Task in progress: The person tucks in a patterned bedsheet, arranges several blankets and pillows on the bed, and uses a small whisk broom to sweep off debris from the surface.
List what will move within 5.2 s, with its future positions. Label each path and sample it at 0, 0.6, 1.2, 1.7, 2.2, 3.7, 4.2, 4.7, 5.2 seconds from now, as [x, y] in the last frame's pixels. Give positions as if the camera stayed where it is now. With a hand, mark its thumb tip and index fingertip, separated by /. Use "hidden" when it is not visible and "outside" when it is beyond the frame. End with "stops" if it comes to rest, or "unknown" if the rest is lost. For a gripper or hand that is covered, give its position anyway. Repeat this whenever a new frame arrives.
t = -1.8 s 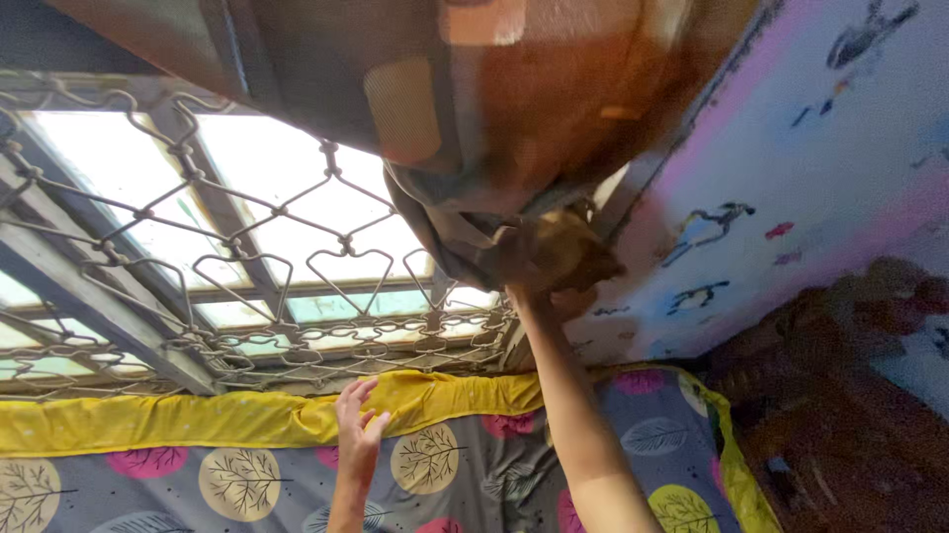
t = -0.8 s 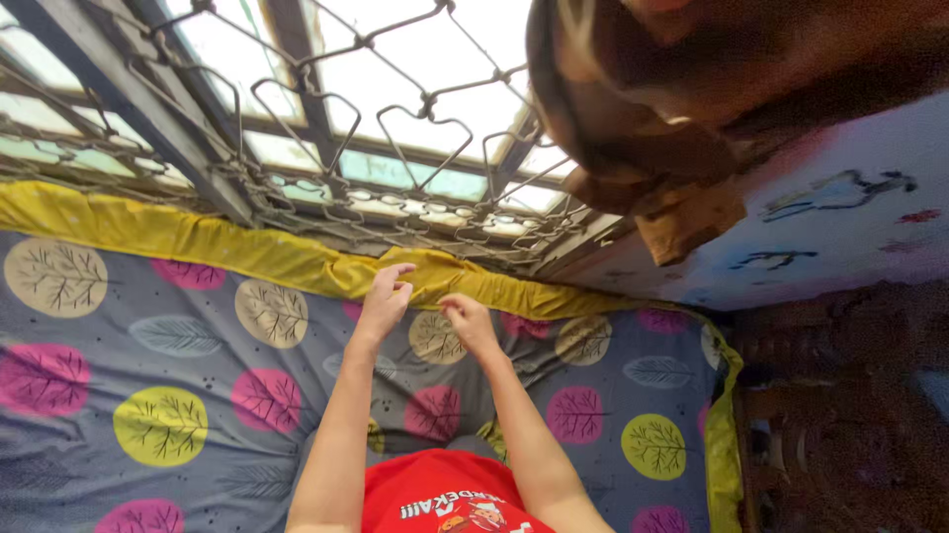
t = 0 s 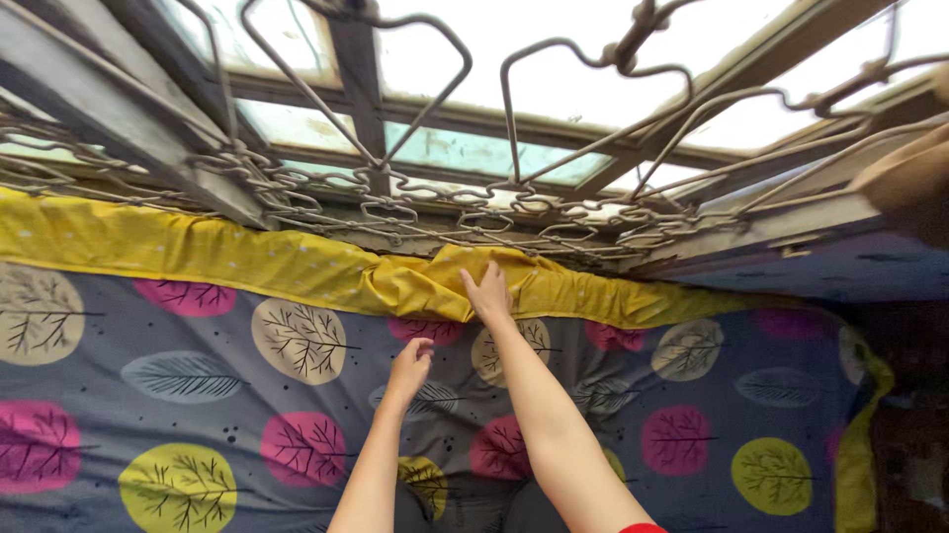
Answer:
grey leaf-patterned bedsheet with yellow border: [430, 400] [436, 356] [440, 368] [437, 377] [439, 383] outside stops
left hand: [427, 355]/[431, 341] [469, 317]/[464, 285] [456, 280]/[433, 263] [456, 296]/[451, 285] [450, 288]/[441, 258] [179, 409]/[132, 401] [85, 507]/outside outside outside
right hand: [463, 273]/[490, 263] [500, 268]/[504, 265] [464, 286]/[486, 270] [462, 297]/[476, 263] [466, 266]/[486, 268] [246, 323]/[237, 280] [137, 403]/[118, 361] outside outside

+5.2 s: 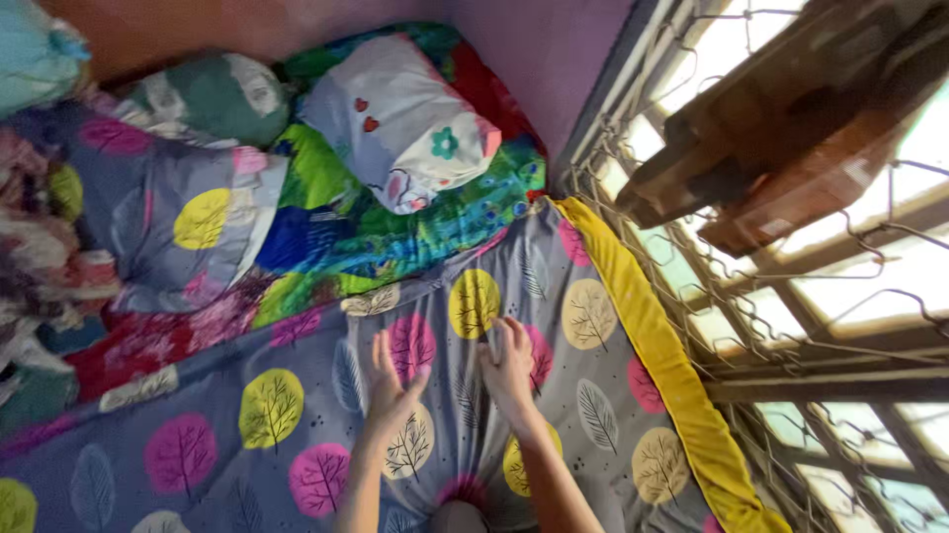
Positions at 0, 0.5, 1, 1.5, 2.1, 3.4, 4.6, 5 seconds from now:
grey leaf-patterned bedsheet with yellow border: [445, 407] [445, 407] [445, 407] [445, 407] [445, 407] [599, 428] [573, 389] [590, 371]
left hand: [428, 369]/[384, 331] [497, 248]/[456, 208] [542, 146]/[510, 113] [583, 161]/[570, 121] [588, 120]/[610, 88] [580, 290]/[608, 259] [605, 247]/[603, 253] [649, 214]/[647, 231]
right hand: [484, 348]/[496, 320] [630, 236]/[651, 213] [649, 97]/[701, 73] [661, 106]/[690, 88] [679, 83]/[685, 94] [524, 321]/[523, 323] [446, 302]/[452, 304] [431, 305]/[445, 313]

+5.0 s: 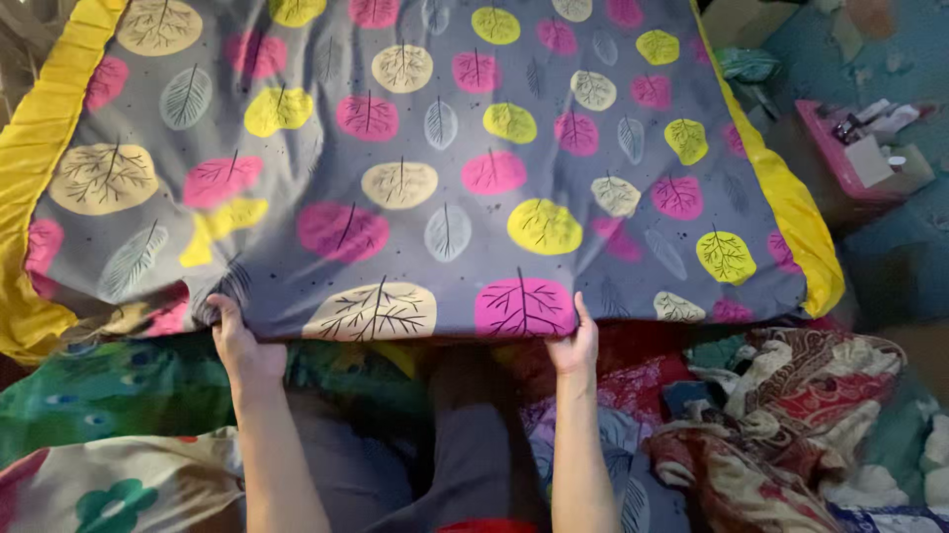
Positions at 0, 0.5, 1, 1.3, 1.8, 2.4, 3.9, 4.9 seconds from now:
grey leaf-patterned bedsheet with yellow border: [423, 163] [420, 204] [410, 231] [406, 229] [409, 220] [367, 225] [336, 223] [247, 229]
left hand: [217, 304]/[239, 281] [250, 374]/[203, 333] [276, 333]/[268, 312] [301, 363]/[281, 331] [236, 355]/[225, 349] [252, 341]/[229, 341] [148, 337]/[110, 319] [12, 370]/outside
right hand: [582, 299]/[562, 288] [523, 361]/[574, 348] [448, 341]/[459, 316] [422, 353]/[416, 348] [429, 362]/[439, 355] [354, 349]/[344, 316] [302, 327]/[314, 339] [209, 345]/[171, 336]

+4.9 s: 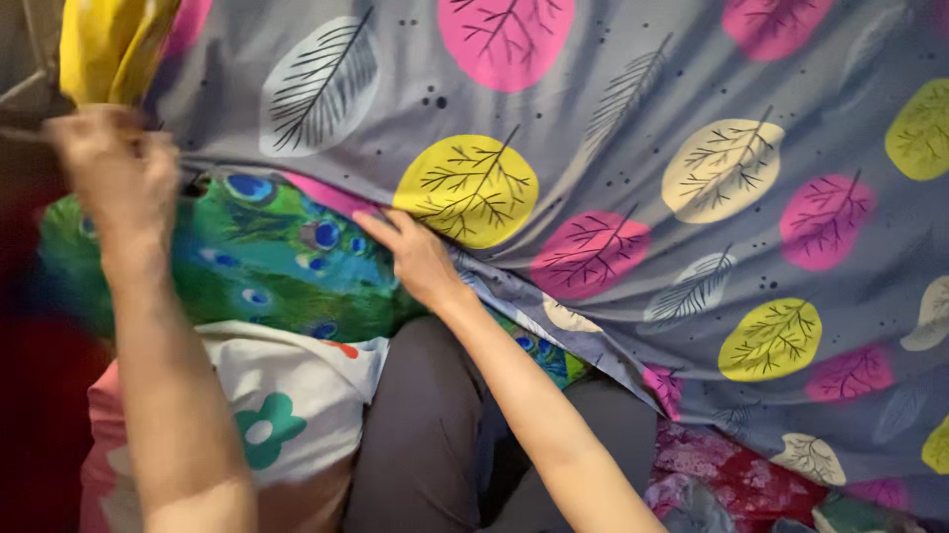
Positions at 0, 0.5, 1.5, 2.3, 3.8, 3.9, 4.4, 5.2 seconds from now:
grey leaf-patterned bedsheet with yellow border: [578, 170] [551, 157] [588, 165] [623, 211] [696, 274] [713, 272] [720, 266] [719, 281]
left hand: [154, 148]/[130, 119] [205, 177]/[212, 172] [253, 189]/[226, 169] [484, 271]/[468, 268] [589, 350]/[577, 351] [594, 357]/[591, 352] [617, 365]/[589, 359] [662, 395]/[644, 388]
right hand: [399, 244]/[363, 212] [328, 199]/[334, 222] [296, 195]/[300, 208] [493, 279]/[493, 274] [600, 361]/[595, 358] [638, 384]/[638, 370] [644, 371]/[639, 385] [714, 414]/[710, 405]

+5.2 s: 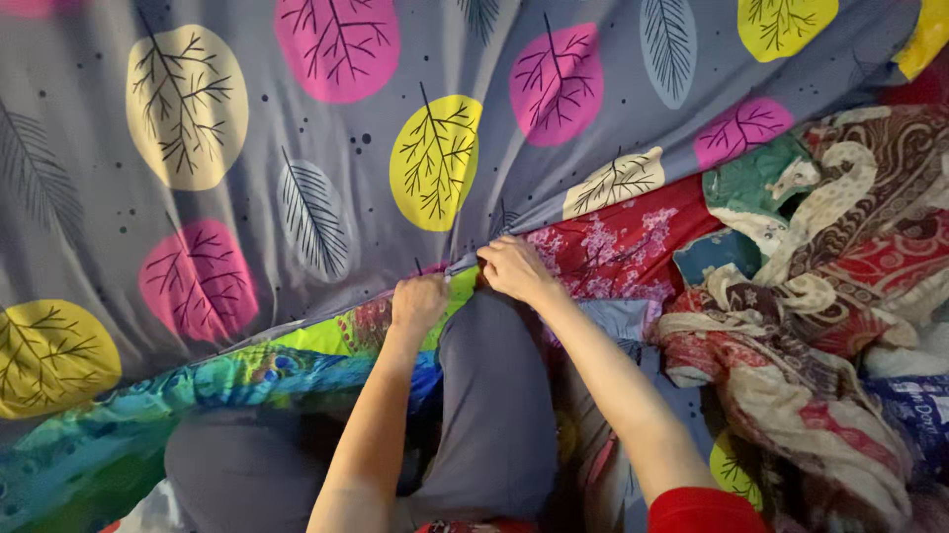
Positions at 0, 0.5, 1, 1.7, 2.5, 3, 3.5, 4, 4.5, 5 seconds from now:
grey leaf-patterned bedsheet with yellow border: [371, 155] [369, 124] [353, 114] [342, 120] [388, 122] [453, 63] [452, 3] outside [536, 83] [574, 75]
left hand: [449, 279]/[440, 285] [451, 275]/[445, 281] [387, 284]/[372, 305] [317, 315]/[316, 316] [437, 284]/[436, 273] [536, 175]/[507, 142] [542, 165]/[529, 166] [538, 152]/[528, 150] [519, 152]/[511, 154] [651, 217]/[648, 178]
right hand: [486, 257]/[483, 251] [463, 273]/[476, 270] [411, 286]/[428, 287] [349, 309]/[356, 312] [550, 221]/[559, 226] [583, 157]/[595, 174] [580, 142]/[602, 145] [579, 131]/[593, 128] [704, 92]/[700, 86] [821, 136]/[826, 119]

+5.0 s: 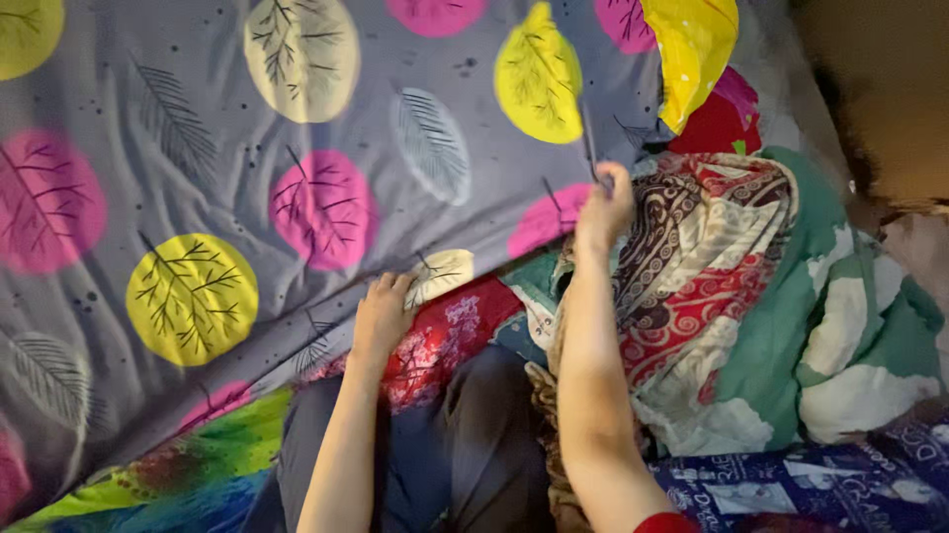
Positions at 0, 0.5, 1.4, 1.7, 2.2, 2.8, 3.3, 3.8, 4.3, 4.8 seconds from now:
grey leaf-patterned bedsheet with yellow border: [297, 185] [278, 196] [276, 211] [280, 216] [274, 230] [276, 207] [296, 197] [308, 193] [309, 175] [321, 150]
red, brown and cream paisley blanket: [690, 289] [690, 289] [690, 289] [690, 289] [690, 289] [690, 289] [689, 280] [684, 266] stops
left hand: [425, 308]/[414, 269] [408, 274]/[397, 284] [386, 317]/[385, 323] [360, 327]/[359, 340] [299, 356]/[297, 369] [356, 336]/[349, 360] [468, 258]/[466, 232] [497, 225]/[493, 211] [512, 233]/[507, 232] [533, 214]/[526, 187]
right hand: [595, 193]/[596, 175] [454, 266]/[441, 254] [409, 295]/[411, 293] [386, 310]/[406, 309] [420, 274]/[428, 267] [460, 251]/[471, 244] [545, 219]/[562, 209] [533, 212]/[518, 188] [527, 206]/[531, 195] [649, 78]/[686, 78]

